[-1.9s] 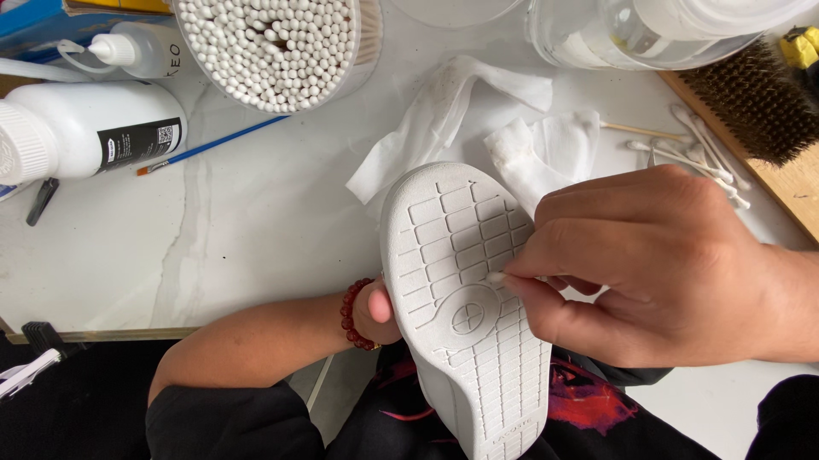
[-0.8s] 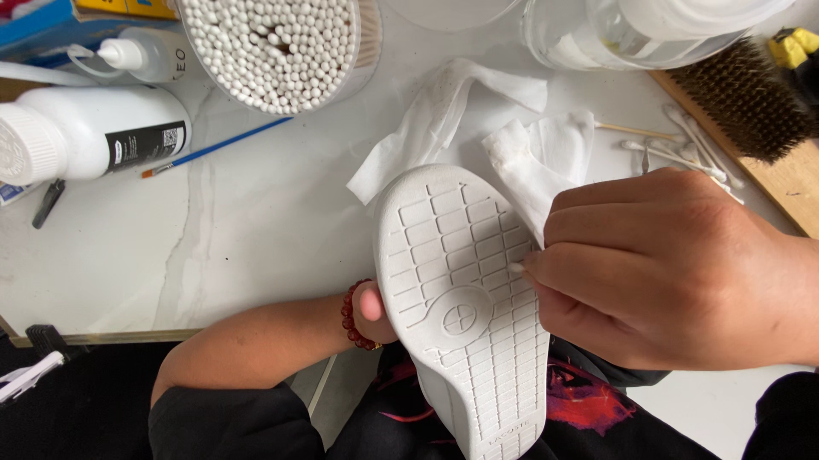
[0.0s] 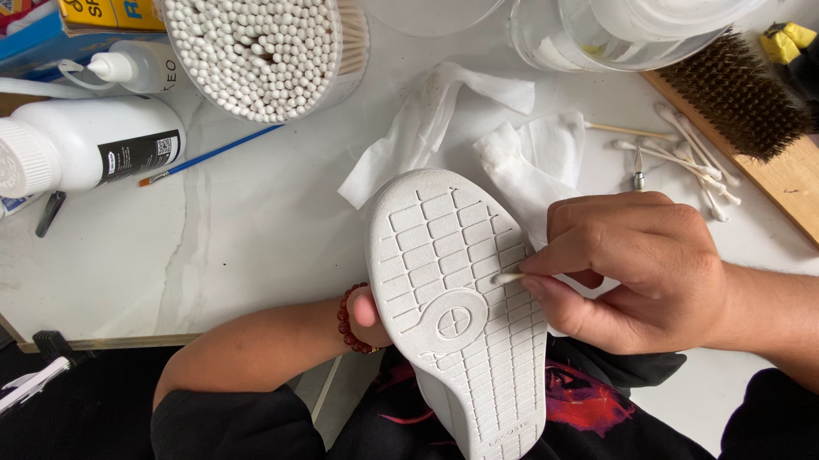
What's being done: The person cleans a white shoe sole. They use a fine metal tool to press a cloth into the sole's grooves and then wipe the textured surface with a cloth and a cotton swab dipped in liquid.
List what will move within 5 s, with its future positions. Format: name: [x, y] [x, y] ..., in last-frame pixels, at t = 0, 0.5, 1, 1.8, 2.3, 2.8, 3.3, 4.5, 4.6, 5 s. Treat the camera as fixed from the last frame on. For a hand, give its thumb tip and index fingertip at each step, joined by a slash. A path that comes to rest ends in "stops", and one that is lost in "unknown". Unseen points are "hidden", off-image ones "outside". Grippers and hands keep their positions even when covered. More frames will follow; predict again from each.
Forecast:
white sneaker: [461, 313] [461, 313] [462, 313] [458, 314] [466, 308] [474, 310] [463, 314] [463, 318] [465, 319] [490, 313]
wooden cotton swab: [514, 276] [520, 274] [516, 287] [516, 285] [500, 285] [516, 287] [515, 301] [493, 294] [494, 298] hidden
left hand: [353, 312]/[477, 240] [356, 314]/[487, 241] [361, 312]/[496, 243] [371, 308]/[504, 246] [379, 306]/[507, 250] [401, 315]/[482, 251] [397, 321]/[482, 251] [393, 344]/[492, 267] [397, 345]/[499, 268] [453, 355]/[532, 251]
right hand: [535, 285]/[542, 279] [536, 287]/[547, 277] [531, 290]/[538, 281] [520, 282]/[544, 277] [515, 293]/[520, 277] [547, 338]/[560, 301] [529, 312]/[540, 303] [500, 303]/[512, 288] [501, 308]/[512, 290] [583, 366]/[551, 317]

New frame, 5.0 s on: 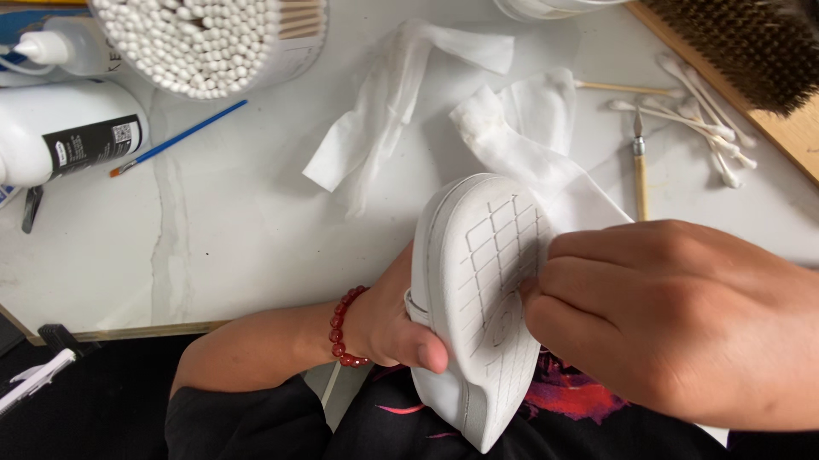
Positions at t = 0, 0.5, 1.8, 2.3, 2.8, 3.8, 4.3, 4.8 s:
white sneaker: [481, 309] [461, 310] [438, 327] [443, 323] [449, 318] [455, 317] [456, 315] [474, 314]
wooden cotton swab: hidden hidden [531, 318] [495, 334] [482, 307] [477, 307] [504, 297] [477, 338]
left hand: [433, 362]/[531, 237] [400, 359]/[508, 266] [353, 365]/[495, 264] [353, 362]/[488, 262] [366, 356]/[502, 256] [365, 338]/[485, 252] [374, 330]/[480, 246] [409, 333]/[511, 236]
right hand: [588, 362]/[550, 311] [560, 354]/[577, 323] [553, 307]/[552, 301] [511, 343]/[516, 312] [486, 329]/[500, 305] [481, 314]/[497, 294] [518, 294]/[523, 284] [488, 335]/[494, 322]

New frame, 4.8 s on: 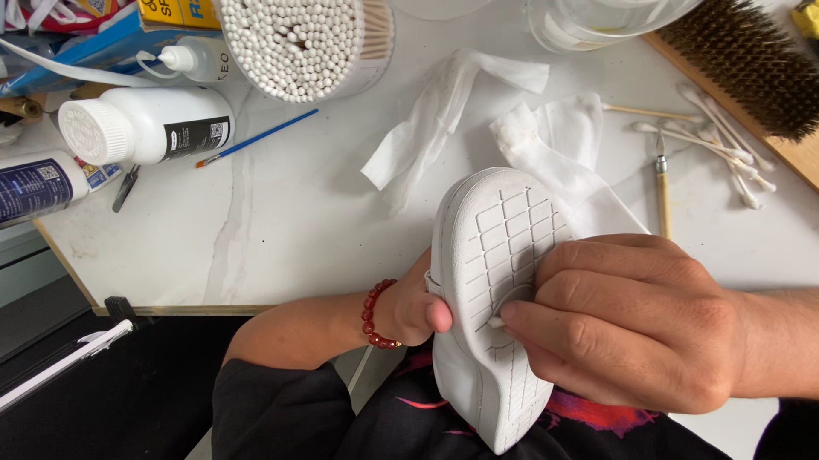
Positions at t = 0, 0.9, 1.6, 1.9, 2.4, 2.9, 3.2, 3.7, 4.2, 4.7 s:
white sneaker: [495, 309] [500, 310] [501, 310] [498, 309] [493, 309] [495, 310] [499, 308] [500, 302] [498, 304] [482, 287]
wooden cotton swab: [498, 322] hidden [510, 325] [508, 319] [509, 290] [513, 292] [518, 305] [515, 308] hidden hidden
left hand: [435, 317]/[534, 243] [454, 326]/[540, 251] [465, 320]/[549, 243] [453, 320]/[543, 235] [433, 312]/[532, 224] [428, 317]/[535, 231] [430, 310]/[525, 218] [438, 301]/[514, 209] [431, 300]/[514, 213] [397, 268]/[503, 210]
right hand: [508, 322]/[513, 306] [513, 337]/[509, 317] [531, 338]/[527, 303] [525, 327]/[523, 309] [525, 315]/[528, 277] [545, 310]/[535, 284] [537, 317]/[557, 304] [565, 355]/[533, 310] [541, 290]/[547, 257] [725, 96]/[705, 82]

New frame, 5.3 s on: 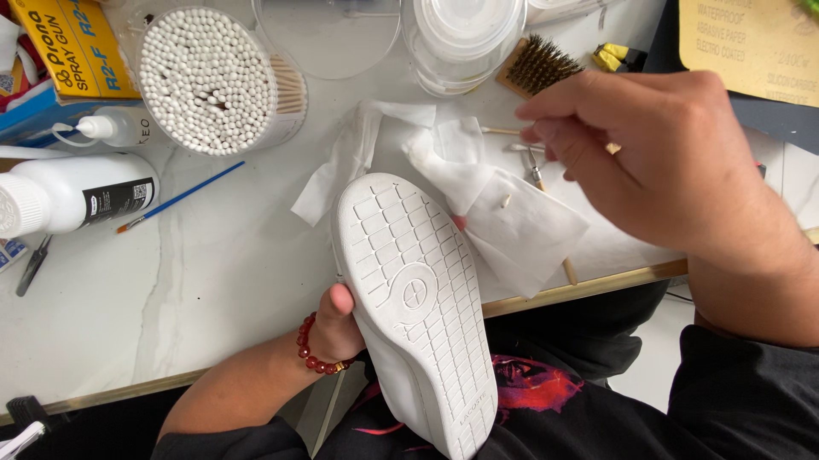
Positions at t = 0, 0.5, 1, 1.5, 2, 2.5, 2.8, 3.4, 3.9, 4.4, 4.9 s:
wooden cotton swab: [527, 146] hidden hidden hidden hidden hidden hidden hidden outside outside outside
wide white wiping cloth: [499, 203] [499, 203] [499, 203] [499, 203] [496, 205] [498, 191] [783, 56] [748, 136] stops
left hand: [334, 295]/[429, 215] [346, 294]/[432, 252] [352, 284]/[437, 239] [352, 276]/[440, 241] [348, 275]/[442, 239] [337, 279]/[433, 234] [324, 267]/[426, 226] [331, 275]/[432, 232] [341, 275]/[438, 236] [333, 274]/[438, 233] [333, 276]/[435, 231]
right hand: [533, 139]/[528, 123] [510, 161]/[495, 139] [481, 175]/[458, 152] [479, 166]/[460, 140] [489, 153]/[467, 128] [491, 134]/[461, 110] outside [701, 7]/[738, 9] outside outside outside

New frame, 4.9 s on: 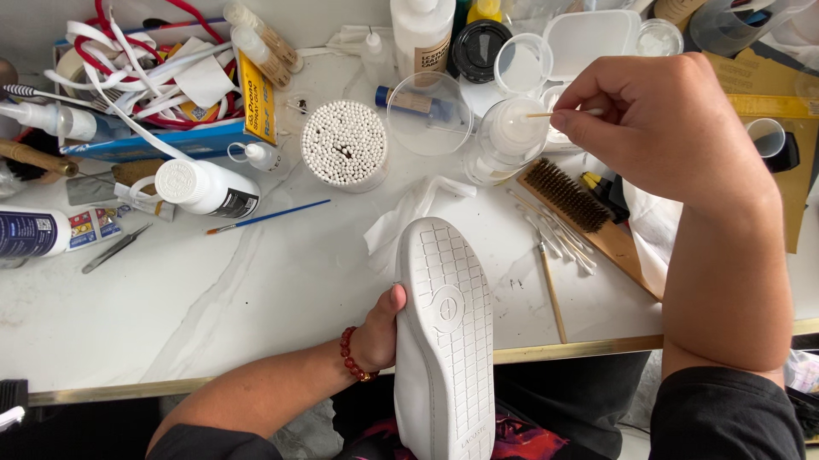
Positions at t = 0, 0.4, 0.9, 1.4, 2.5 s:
white sneaker: [444, 339] [445, 339] [446, 336] [445, 340] [449, 361]
left hand: [395, 291]/[460, 290] [392, 285]/[456, 286] [386, 284]/[456, 282] [389, 286]/[455, 286] [381, 320]/[452, 308]
right hand: [565, 113]/[568, 102] [568, 114]/[573, 101] [559, 107]/[570, 97] [553, 119]/[562, 108] [527, 208]/[523, 200]

